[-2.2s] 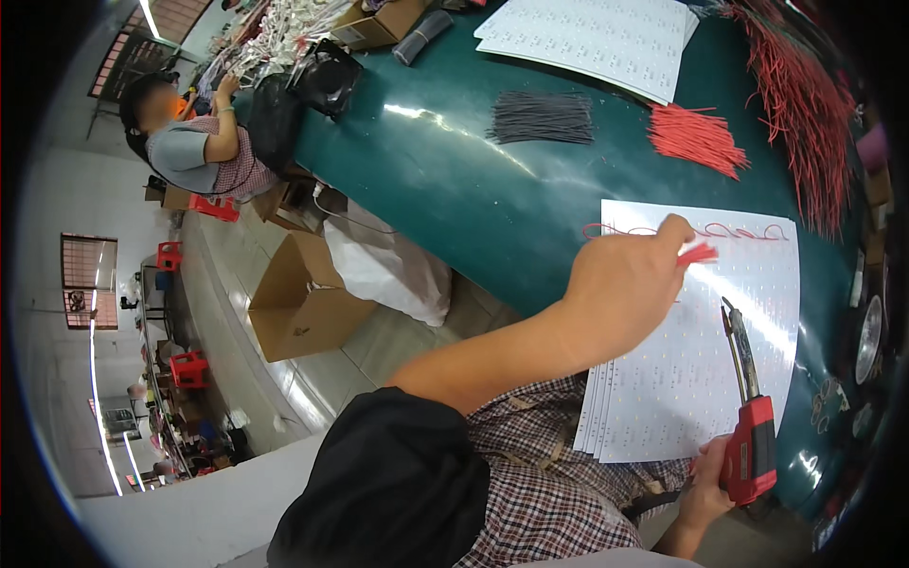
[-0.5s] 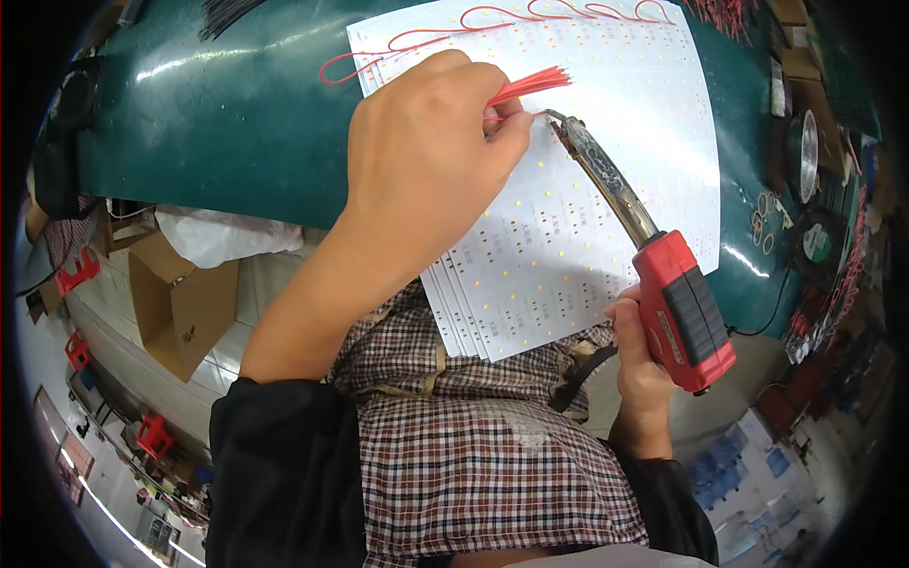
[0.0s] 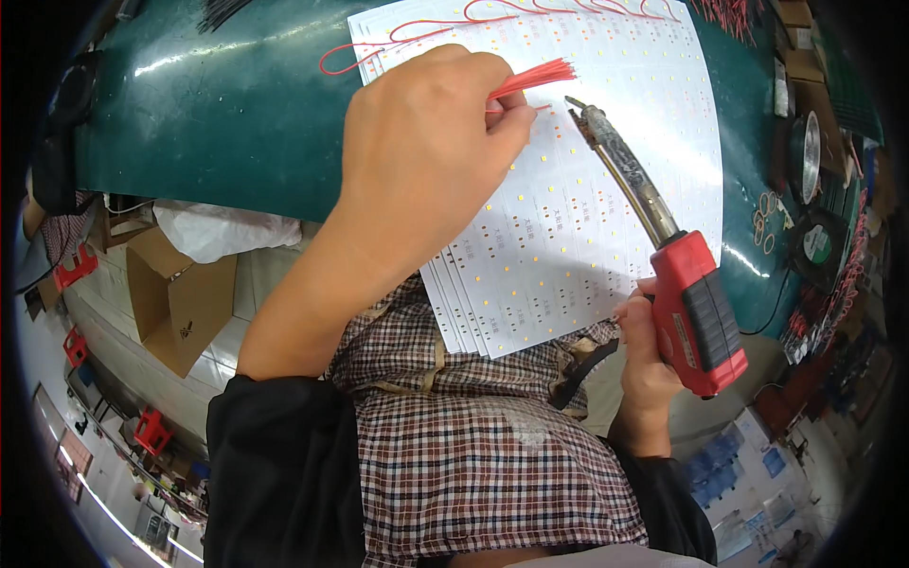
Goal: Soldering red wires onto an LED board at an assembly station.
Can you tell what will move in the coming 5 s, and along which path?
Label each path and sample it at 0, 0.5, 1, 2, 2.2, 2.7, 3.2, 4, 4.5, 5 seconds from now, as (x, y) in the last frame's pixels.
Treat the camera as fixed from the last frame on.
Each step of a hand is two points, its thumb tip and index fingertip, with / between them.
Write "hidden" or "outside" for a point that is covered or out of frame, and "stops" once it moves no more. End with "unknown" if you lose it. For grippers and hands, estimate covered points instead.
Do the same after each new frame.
red soldering gun: (685, 277) (717, 274) (693, 270) (715, 274) (728, 272) (716, 267) (704, 263) (745, 278) (738, 272) (723, 265)
bundle of short red wires: (533, 78) (500, 20) (578, 61) (585, 58) (582, 51) (595, 61) (594, 67) (605, 50) (613, 39) (621, 45)
left hand: (514, 110)/(486, 101) (597, 54)/(570, 47) (556, 95)/(530, 88) (574, 96)/(543, 82) (569, 71)/(536, 67) (566, 85)/(531, 80) (565, 90)/(531, 84) (602, 34)/(573, 33) (630, 78)/(602, 70) (615, 81)/(594, 62)
right hand: (628, 301)/(645, 285) (656, 291)/(669, 278) (639, 293)/(650, 279) (656, 292)/(669, 283) (668, 289)/(679, 276) (656, 288)/(672, 269) (640, 291)/(656, 273) (690, 284)/(691, 287) (682, 284)/(686, 284) (666, 284)/(681, 266)

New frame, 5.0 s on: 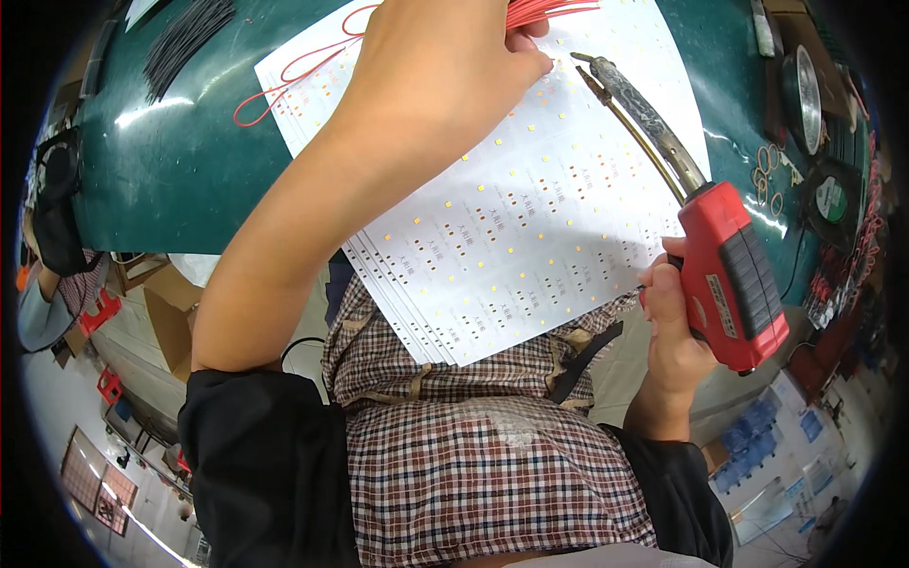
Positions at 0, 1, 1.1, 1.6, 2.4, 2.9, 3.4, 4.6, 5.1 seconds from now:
red soldering gun: (719, 237) (725, 239) (732, 240) (741, 228) (731, 221) (721, 222) (768, 233) (731, 212) (765, 220)
bundle of short red wires: (540, 9) (554, 7) (555, 6) (563, 12) (572, 16) (574, 17) (511, 5) (594, 12) (598, 13)
left hand: (541, 50)/(517, 35) (544, 44)/(524, 29) (542, 45)/(517, 32) (558, 30)/(514, 36) (546, 43)/(507, 44) (542, 49)/(509, 49) (556, 19)/(517, 16) (587, 29)/(561, 28) (581, 29)/(554, 25)
right hand: (654, 265)/(670, 244) (655, 266)/(673, 254) (664, 263)/(681, 253) (679, 251)/(695, 229) (667, 252)/(691, 228) (657, 256)/(675, 239) (703, 252)/(715, 249) (682, 242)/(694, 233) (703, 242)/(723, 227)

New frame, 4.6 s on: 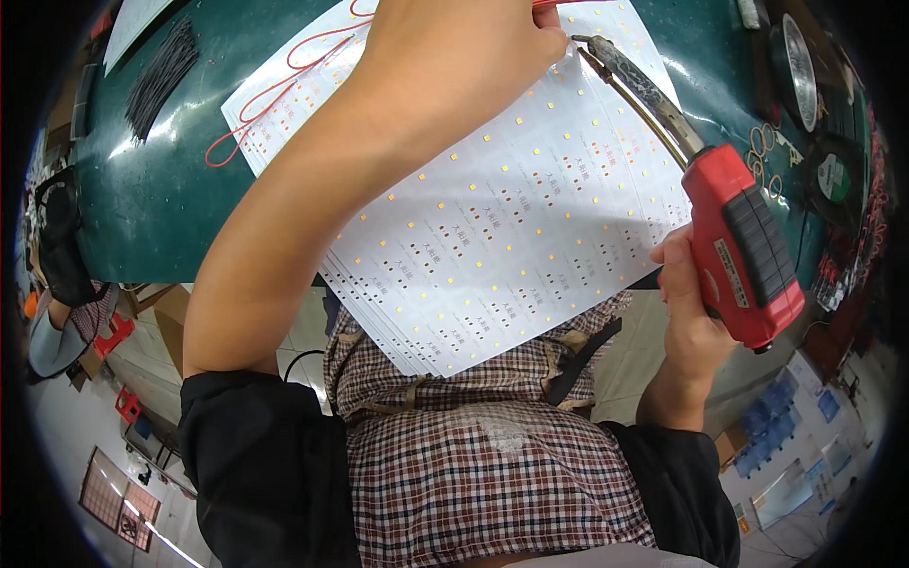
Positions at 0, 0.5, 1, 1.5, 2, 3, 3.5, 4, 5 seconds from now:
red soldering gun: (723, 202) (760, 208) (760, 195) (741, 187) (769, 206) (752, 190) (743, 181) (774, 203) (608, 356)
bundle of short red wires: (551, 3) (556, 3) (566, 5) (577, 7) (581, 6) outside outside outside (337, 240)
left hand: (544, 23)/(519, 25) (539, 24)/(513, 22) (550, 11)/(515, 15) (561, 20)/(528, 18) (563, 22)/(531, 17) (608, 9)/(570, 7) (584, 12)/(550, 20) (571, 11)/(537, 18) (363, 270)/(348, 270)
right hand: (671, 238)/(684, 227) (693, 237)/(714, 219) (693, 232)/(718, 206) (680, 234)/(703, 205) (698, 236)/(716, 231) (705, 221)/(715, 205) (696, 215)/(707, 202) (709, 233)/(730, 217) (543, 377)/(553, 359)

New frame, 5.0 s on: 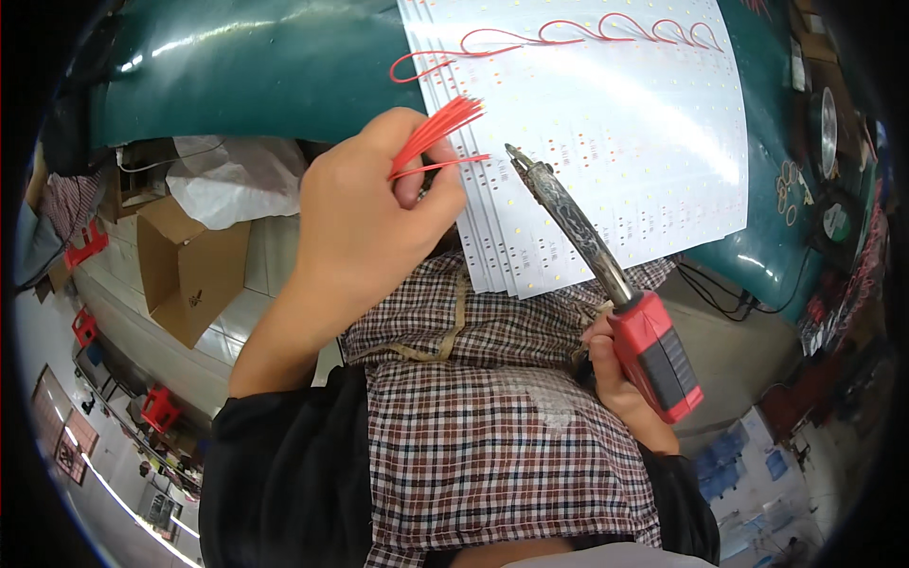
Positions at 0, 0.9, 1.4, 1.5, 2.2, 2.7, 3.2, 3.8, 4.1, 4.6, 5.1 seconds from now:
red soldering gun: (642, 327) (630, 322) (649, 329) (658, 331) (659, 296) (634, 318) (630, 317) (626, 314) (647, 320) (670, 271) (677, 272)
bundle of short red wires: (435, 131) (451, 133) (449, 133) (438, 136) (486, 100) (483, 123) (474, 122) (475, 116) (480, 117) (472, 96) (549, 134)
left hand: (452, 169)/(434, 166) (463, 172)/(437, 179) (459, 173)/(432, 177) (451, 170)/(427, 169) (508, 150)/(482, 138) (488, 161)/(471, 143) (486, 159)/(471, 146) (483, 156)/(468, 143) (485, 159)/(469, 153) (466, 114)/(450, 114) (532, 150)/(515, 132)
right hand: (573, 342)/(589, 322) (570, 330)/(581, 324) (578, 338)/(589, 329) (586, 338)/(594, 330) (619, 303)/(617, 300) (573, 332)/(586, 320) (570, 329)/(584, 319) (569, 326)/(582, 317) (585, 332)/(594, 323) (631, 279)/(629, 273) (638, 280)/(640, 271)

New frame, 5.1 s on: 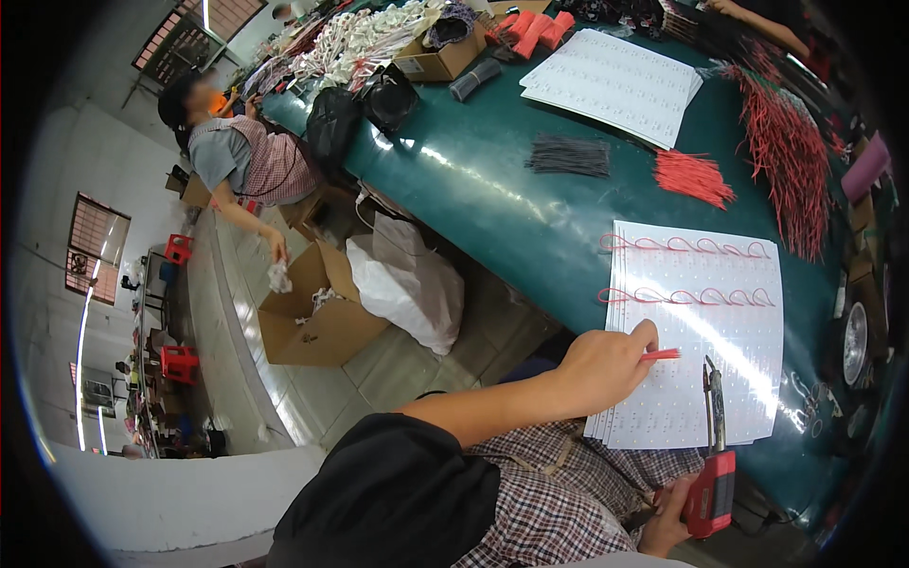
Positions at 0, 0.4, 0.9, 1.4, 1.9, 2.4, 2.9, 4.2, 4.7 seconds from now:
red soldering gun: (714, 479) (711, 478) (699, 496) (676, 494) (674, 484) (685, 493) (706, 477) (688, 485) (686, 480)
bundle of short red wires: (659, 355) (652, 345) (634, 328) (643, 329) (644, 330) (647, 335) (632, 318) (659, 332) (662, 335)
left hand: (647, 362)/(641, 349) (642, 361)/(634, 348) (632, 347)/(628, 337) (639, 356)/(624, 350) (640, 357)/(625, 350) (641, 354)/(628, 352) (645, 347)/(643, 337) (655, 353)/(644, 343) (657, 355)/(648, 344)
right hand: (682, 481)/(687, 476) (680, 482)/(680, 481) (657, 496)/(656, 497) (630, 496)/(646, 487) (631, 489)/(643, 482) (640, 497)/(649, 491) (677, 482)/(681, 476) (644, 489)/(660, 478) (645, 485)/(658, 476)

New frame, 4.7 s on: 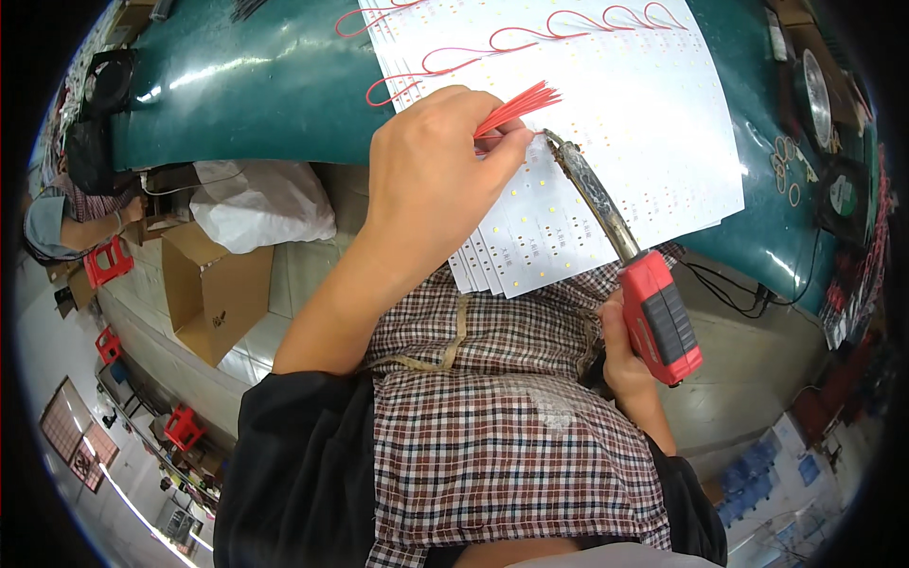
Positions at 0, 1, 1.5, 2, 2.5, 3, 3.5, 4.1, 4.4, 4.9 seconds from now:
red soldering gun: (648, 288) (733, 247) (802, 215) (793, 208) (796, 208) (796, 208) (793, 205) (794, 212) (793, 217) (789, 218)
bundle of short red wires: (516, 108) (543, 108) (445, 40) outside (299, 11) (291, 18) (280, 23) (274, 34) (265, 42) (248, 54)
left hand: (520, 138)/(499, 128) (536, 136)/(511, 134) (440, 68)/(432, 79) (270, 20)/(300, 9) (301, 23)/(327, 16) (298, 28)/(319, 21) (284, 30)/(308, 25) (278, 39)/(304, 34) (269, 45)/(295, 36) (253, 53)/(281, 44)
right hand: (595, 307)/(607, 291) (688, 256)/(696, 239) (783, 216)/(770, 209) (775, 209)/(764, 196) (779, 212)/(768, 198) (778, 212)/(767, 198) (775, 209)/(765, 193) (773, 215)/(763, 197) (771, 218)/(761, 200) (766, 218)/(756, 203)

